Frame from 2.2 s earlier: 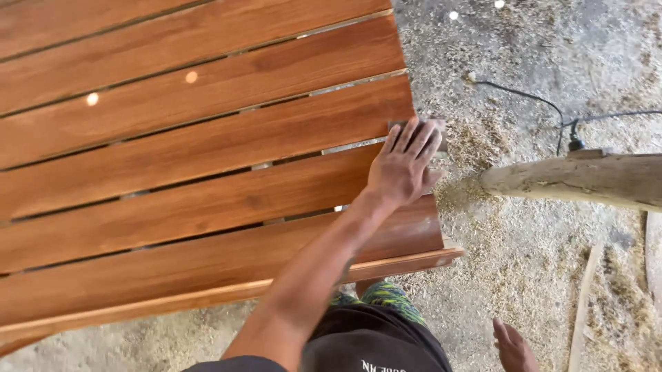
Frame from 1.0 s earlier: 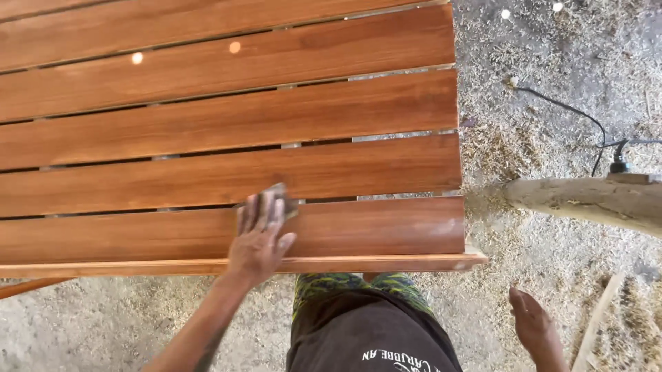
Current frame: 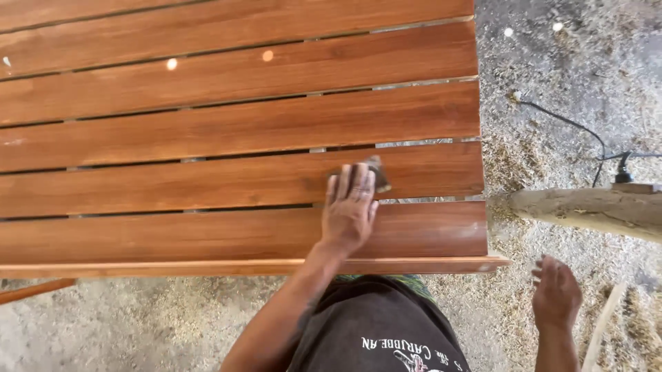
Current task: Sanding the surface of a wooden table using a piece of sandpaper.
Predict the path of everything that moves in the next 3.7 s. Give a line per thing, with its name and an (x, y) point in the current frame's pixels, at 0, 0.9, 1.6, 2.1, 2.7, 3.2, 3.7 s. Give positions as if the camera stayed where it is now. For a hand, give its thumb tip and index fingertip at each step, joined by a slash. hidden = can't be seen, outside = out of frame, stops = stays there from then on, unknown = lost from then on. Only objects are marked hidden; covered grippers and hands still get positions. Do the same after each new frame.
dark folded sandpaper: (367, 178) (337, 185) (346, 210) (358, 231) (342, 144) (429, 120) (471, 113)
left hand: (371, 202)/(364, 172) (321, 190)/(333, 186) (330, 213)/(337, 216) (355, 233)/(355, 231) (373, 170)/(355, 137) (475, 144)/(458, 108) (514, 141)/(494, 107)
right hand: (548, 262)/(537, 264) (391, 221)/(395, 204) (352, 213)/(344, 227) (370, 216)/(368, 229) (539, 275)/(536, 266) (608, 323)/(598, 320) (580, 339)/(571, 341)

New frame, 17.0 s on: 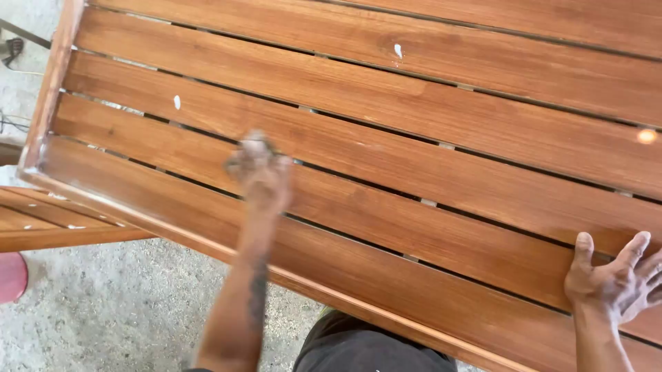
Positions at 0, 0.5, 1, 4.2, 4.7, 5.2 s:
dark folded sandpaper: (251, 157) (337, 164) (402, 188) (141, 123) (241, 122) (290, 159)
left hand: (287, 163)/(262, 143) (374, 188)/(370, 170) (442, 221)/(421, 178) (172, 130)/(151, 114) (263, 138)/(244, 111) (307, 186)/(297, 143)

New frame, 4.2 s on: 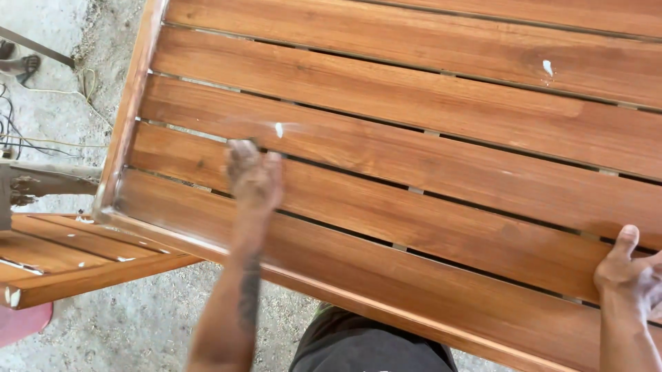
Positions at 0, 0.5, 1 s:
dark folded sandpaper: (244, 152) (369, 150) (430, 189)
left hand: (277, 158)/(252, 140) (388, 166)/(380, 139) (455, 219)/(440, 173)

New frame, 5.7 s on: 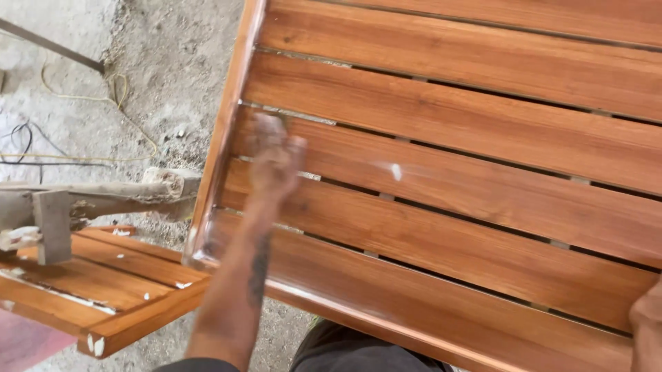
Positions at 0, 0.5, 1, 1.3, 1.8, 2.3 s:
dark folded sandpaper: (268, 132) (522, 186) (406, 130) (589, 230) (354, 174) (437, 250)
left hand: (302, 152)/(270, 119) (530, 224)/(524, 181) (420, 159)/(422, 131) (585, 276)/(592, 229) (381, 189)/(365, 163) (454, 287)/(444, 247)

